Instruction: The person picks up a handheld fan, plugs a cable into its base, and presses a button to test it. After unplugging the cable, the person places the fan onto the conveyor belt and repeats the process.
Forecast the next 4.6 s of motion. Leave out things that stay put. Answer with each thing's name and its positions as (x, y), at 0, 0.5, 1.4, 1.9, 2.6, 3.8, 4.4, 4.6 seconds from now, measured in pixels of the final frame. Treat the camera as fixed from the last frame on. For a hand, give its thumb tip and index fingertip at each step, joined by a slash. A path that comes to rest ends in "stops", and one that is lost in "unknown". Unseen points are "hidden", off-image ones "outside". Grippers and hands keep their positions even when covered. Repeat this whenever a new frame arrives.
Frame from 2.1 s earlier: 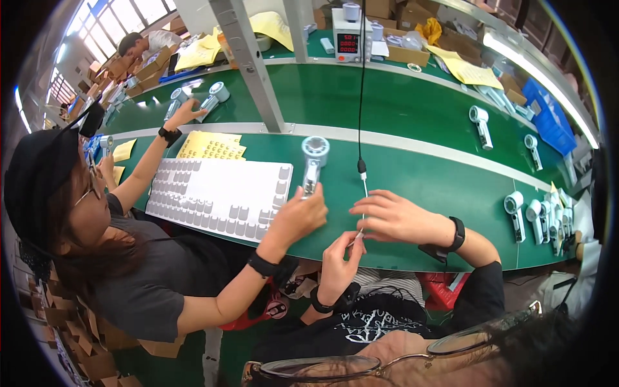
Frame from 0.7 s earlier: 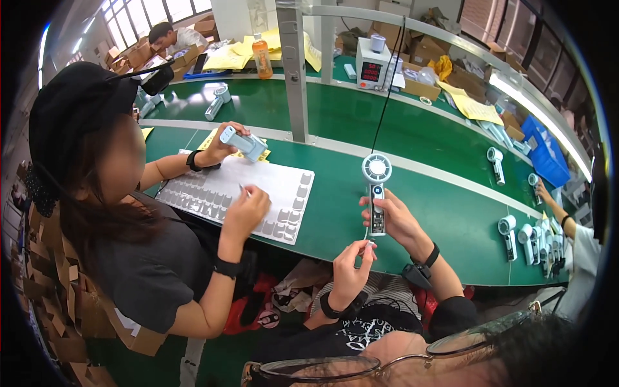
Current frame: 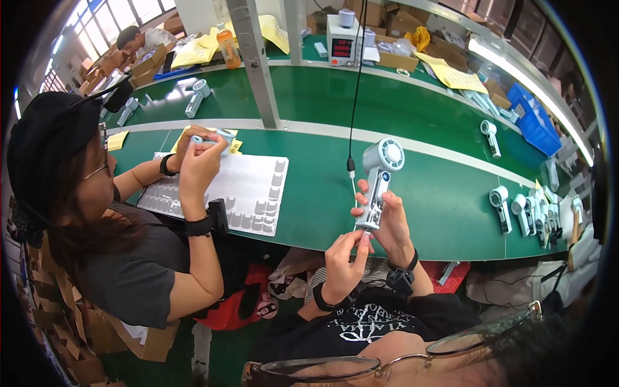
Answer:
white charging cable: (355, 208) (355, 210) (351, 205) (353, 204) (365, 205) (355, 208) (371, 198) (376, 200)
light blue handheld fan: (379, 181) (394, 180) (396, 183) (392, 183) (435, 184) (443, 123) (474, 121) (474, 121)
light blue handheld fan: (215, 141) (215, 141) (215, 141) (215, 141) (215, 141) (321, 168) (407, 202) (430, 201)
left hand: (365, 237)/(366, 235) (372, 234)/(373, 233) (375, 231)/(373, 230) (376, 231)/(371, 231) (392, 240)/(392, 237) (323, 199)/(316, 196) (388, 244)/(389, 238) (379, 238)/(378, 236)
right hand: (383, 193)/(366, 179) (388, 198)/(381, 184) (384, 207)/(388, 174) (377, 206)/(379, 184) (415, 199)/(410, 183) (433, 127)/(436, 109) (394, 215)/(403, 177) (422, 211)/(428, 181)

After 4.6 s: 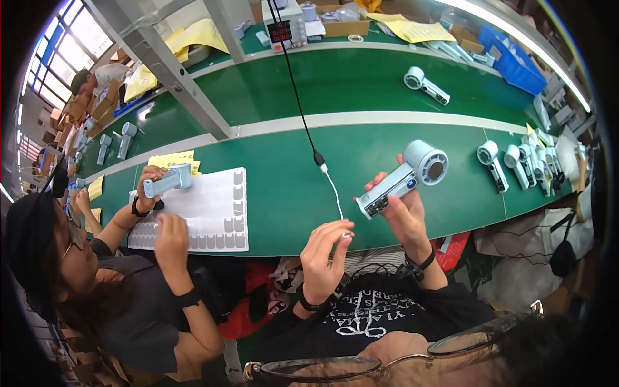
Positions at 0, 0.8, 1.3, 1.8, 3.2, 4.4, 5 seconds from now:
white charging cable: (337, 196) (332, 196) (333, 196) (332, 198) (329, 189) (316, 211) (318, 161)
light blue handheld fan: (404, 180) (392, 182) (387, 176) (375, 180) (396, 77) (436, 89) (436, 89)
light blue handheld fan: (169, 180) (169, 180) (169, 180) (169, 180) (169, 180) (298, 170) (333, 164)
left hand: (348, 237)/(347, 234) (357, 229)/(356, 228) (361, 231)/(361, 231) (355, 235)/(354, 232) (341, 230)/(336, 227) (308, 214)/(305, 209) (325, 221)/(323, 211)
right hand: (392, 197)/(397, 157) (371, 211)/(382, 161) (366, 209)/(376, 160) (358, 213)/(379, 162) (399, 93)/(411, 68) (308, 181)/(299, 167) (325, 203)/(341, 157)

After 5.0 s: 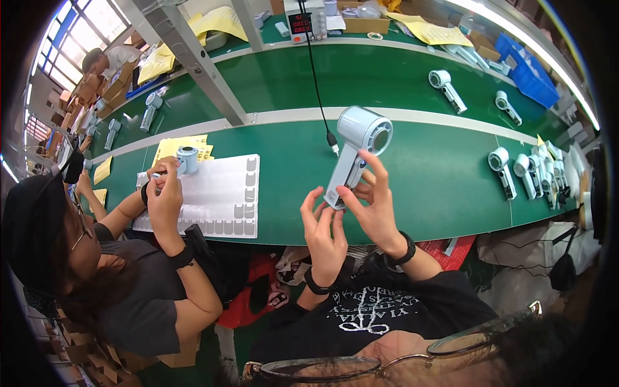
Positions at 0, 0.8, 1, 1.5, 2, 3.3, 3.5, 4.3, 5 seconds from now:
white charging cable: (337, 152) (341, 177) (342, 177) (345, 188) (346, 183) (340, 187) (337, 197) (348, 193) (337, 198)
light blue handheld fan: (355, 155) (385, 167) (386, 166) (386, 173) (389, 169) (388, 81) (491, 98) stops
light blue handheld fan: (180, 163) (180, 163) (180, 163) (180, 163) (180, 163) (180, 163) (281, 163) (410, 156) (407, 167)
left hand: (339, 212)/(337, 202) (364, 232)/(360, 225) (366, 232)/(361, 224) (372, 234)/(369, 224) (370, 226)/(365, 216) (308, 197)/(301, 197) (299, 194)/(291, 195) (369, 227)/(369, 230) (379, 225)/(377, 232)
right hand: (341, 194)/(361, 149) (372, 203)/(367, 166) (371, 205)/(369, 165) (363, 218)/(379, 158) (367, 194)/(418, 147) (391, 91)/(387, 70) (322, 179)/(315, 164) (409, 173)/(395, 143) (383, 194)/(387, 177)

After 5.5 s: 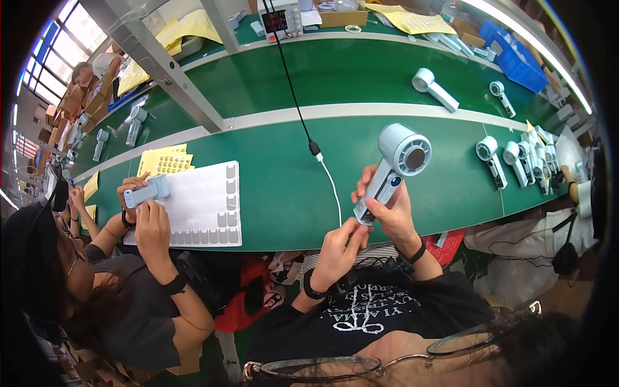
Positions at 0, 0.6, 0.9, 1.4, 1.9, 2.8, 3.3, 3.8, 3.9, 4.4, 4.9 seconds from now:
white charging cable: (336, 192) (333, 187) (331, 185) (335, 189) (328, 180) (328, 182) (327, 198) (325, 195) (325, 195) (319, 172) (320, 191)
light blue handheld fan: (390, 174) (382, 172) (379, 169) (510, 165) (399, 64) (430, 70) stops
light blue handheld fan: (148, 192) (148, 192) (148, 192) (148, 192) (148, 192) (148, 192) (148, 192) (148, 192) (148, 192) (245, 169) (303, 158)
left hand: (365, 227)/(365, 232) (362, 230)/(361, 225) (362, 223)/(361, 216) (358, 231)/(356, 225) (344, 219)/(340, 217) (317, 215)/(320, 213) (313, 221)/(315, 220) (312, 224)/(314, 222) (311, 225)/(314, 222) (308, 230)/(310, 229) (331, 221)/(333, 221)
right hand: (366, 200)/(372, 169) (355, 207)/(363, 162) (363, 175)/(413, 134) (471, 165)/(487, 112) (396, 77)/(411, 53) (382, 146)/(368, 116) (298, 173)/(278, 158) (263, 179)/(253, 172) (257, 178)/(250, 177) (248, 178)/(255, 163) (337, 173)/(325, 145)

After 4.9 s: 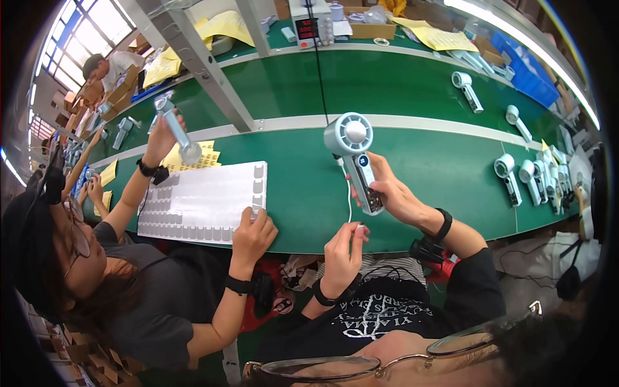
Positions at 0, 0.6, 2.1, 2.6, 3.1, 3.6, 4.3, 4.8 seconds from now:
white charging cable: (349, 198) (353, 193) (344, 186) (343, 184) (344, 182) (344, 178) (344, 179) (337, 195)
light blue handheld fan: (356, 162) (405, 162) (387, 156) (383, 154) (467, 161) (438, 105) (423, 74) (446, 87)
light blue handheld fan: (176, 131) (176, 131) (176, 131) (176, 131) (176, 131) (176, 131) (176, 131) (292, 159)
left hand: (359, 229)/(360, 229) (386, 221)/(383, 220) (365, 222)/(363, 216) (368, 223)/(365, 215) (358, 222)/(354, 219) (363, 217)/(360, 215) (349, 212)/(349, 212) (343, 223)/(345, 220)
right hand: (370, 182)/(358, 153) (386, 185)/(384, 166) (354, 200)/(381, 161) (365, 185)/(401, 144) (469, 152)/(499, 138) (432, 101)/(463, 71) (418, 80)/(418, 73) (297, 163)/(292, 136)

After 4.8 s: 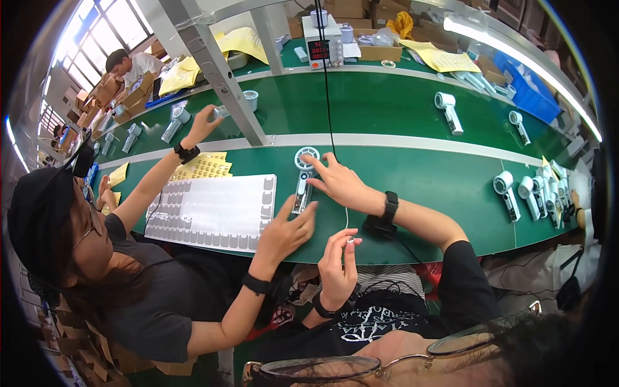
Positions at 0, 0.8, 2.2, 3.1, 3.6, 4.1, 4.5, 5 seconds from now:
white charging cable: (347, 215) (346, 210) (365, 208) stops
light blue handheld fan: (305, 178) (372, 179) (415, 177) (421, 177) (424, 180) (424, 186) (441, 180) (455, 126)
left hand: (352, 241)/(354, 239) (361, 241)/(364, 241) (384, 239)/(384, 243) (387, 245)/(384, 240) (388, 244)/(387, 237) (388, 242)/(388, 237) (389, 247)/(389, 241) (384, 246)/(381, 243)
right hand: (308, 182)/(305, 155) (360, 206)/(357, 165) (382, 211)/(393, 181) (382, 221)/(405, 178) (393, 204)/(435, 159) (402, 200)/(441, 159) (409, 200)/(442, 154) (449, 131)/(467, 102)

